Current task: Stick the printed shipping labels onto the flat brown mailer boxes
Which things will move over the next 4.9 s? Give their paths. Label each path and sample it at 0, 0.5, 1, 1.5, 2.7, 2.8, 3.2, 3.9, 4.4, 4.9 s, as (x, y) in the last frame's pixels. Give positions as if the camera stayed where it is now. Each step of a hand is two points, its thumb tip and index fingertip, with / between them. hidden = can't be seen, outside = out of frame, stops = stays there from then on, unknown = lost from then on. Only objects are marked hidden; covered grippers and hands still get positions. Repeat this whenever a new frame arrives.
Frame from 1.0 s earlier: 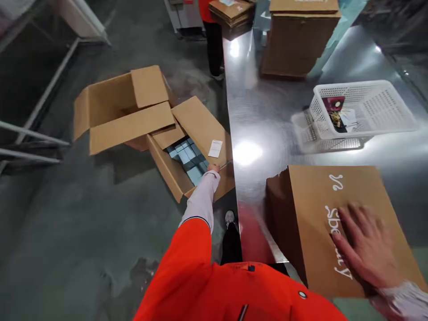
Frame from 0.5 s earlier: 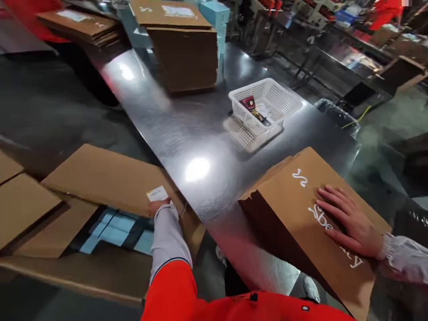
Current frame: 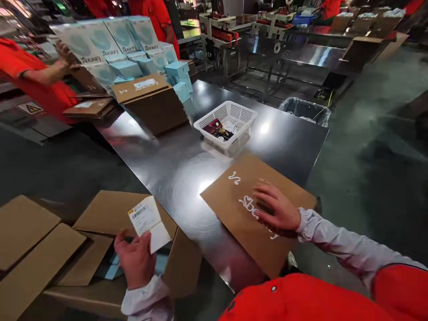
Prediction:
strip of white shipping labels: (149, 224) (388, 195) (326, 142) (295, 122) (277, 206) (266, 211) (270, 214) (268, 224) stops
white pen with black tip: hidden hidden hidden hidden (253, 108) (249, 113) (256, 189) (244, 197) stops
left hand: (162, 229)/(157, 223) (354, 212)/(347, 208) (293, 156)/(292, 160) (285, 121)/(280, 131) (268, 216)/(265, 223) (259, 223)/(256, 229) (270, 216)/(263, 215) stops
right hand: (259, 218)/(252, 198) (374, 187)/(337, 187) (311, 142)/(309, 143) (258, 123)/(253, 135) (243, 106)/(240, 124) (241, 113)/(241, 127) (260, 209)/(259, 202) (241, 221)/(250, 207) (240, 218)/(250, 207) (242, 217)/(250, 206)

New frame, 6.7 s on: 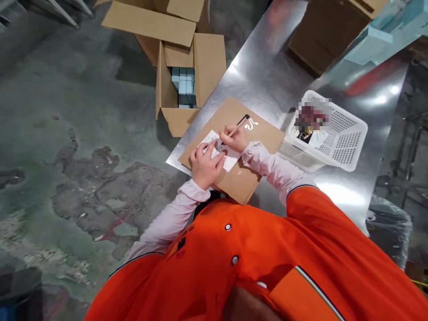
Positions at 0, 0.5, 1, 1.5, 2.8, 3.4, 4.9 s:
right hand: (220, 132)/(230, 138) (221, 133)/(230, 138) (221, 132)/(231, 137) (225, 129)/(234, 135) (225, 131)/(232, 135) (225, 130)/(233, 134) (315, 127)/(321, 127)

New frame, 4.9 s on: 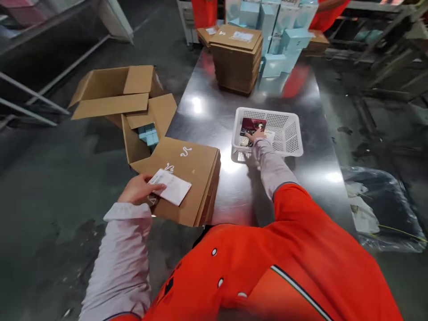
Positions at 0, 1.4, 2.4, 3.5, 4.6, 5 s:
strip of white shipping labels: hidden (164, 315) (185, 241) outside (97, 314) (113, 293)
right hand: (247, 134)/(255, 131) outside (186, 243)/(186, 245) (113, 320)/(121, 302) (101, 319)/(114, 304) (108, 288)/(130, 277)

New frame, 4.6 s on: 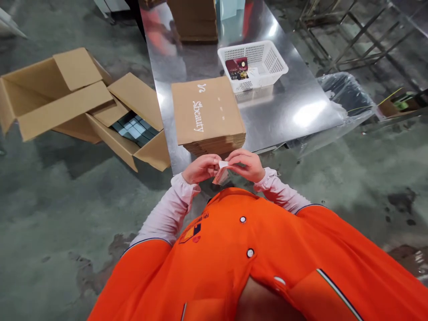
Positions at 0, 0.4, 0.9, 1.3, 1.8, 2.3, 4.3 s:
strip of white shipping labels: (221, 174) (220, 167) (210, 153) (200, 156) (208, 139) (245, 125) (312, 125)
flat brown mailer box: (207, 109) (207, 109) (207, 109) (207, 109) (216, 89) (273, 120) (267, 124)
single printed shipping label: hidden hidden (211, 123) (208, 117) (224, 113) (273, 128) (270, 131)
left hand: (222, 163)/(220, 165) (221, 160)/(220, 158) (209, 162)/(212, 162) (189, 146)/(188, 142) (203, 120)/(197, 119) (247, 96)/(251, 102) (307, 45)/(307, 42)
right hand: (228, 168)/(227, 167) (221, 153)/(227, 152) (207, 107)/(210, 92) (202, 137)/(194, 123) (250, 108)/(253, 103) (272, 112)/(269, 113) (316, 119)/(310, 127)

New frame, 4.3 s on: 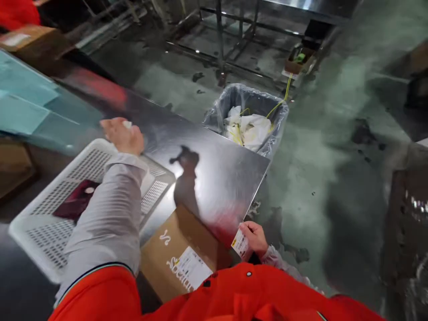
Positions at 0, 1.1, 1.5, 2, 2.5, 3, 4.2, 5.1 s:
strip of white shipping labels: (240, 243) hidden hidden hidden hidden outside hidden hidden

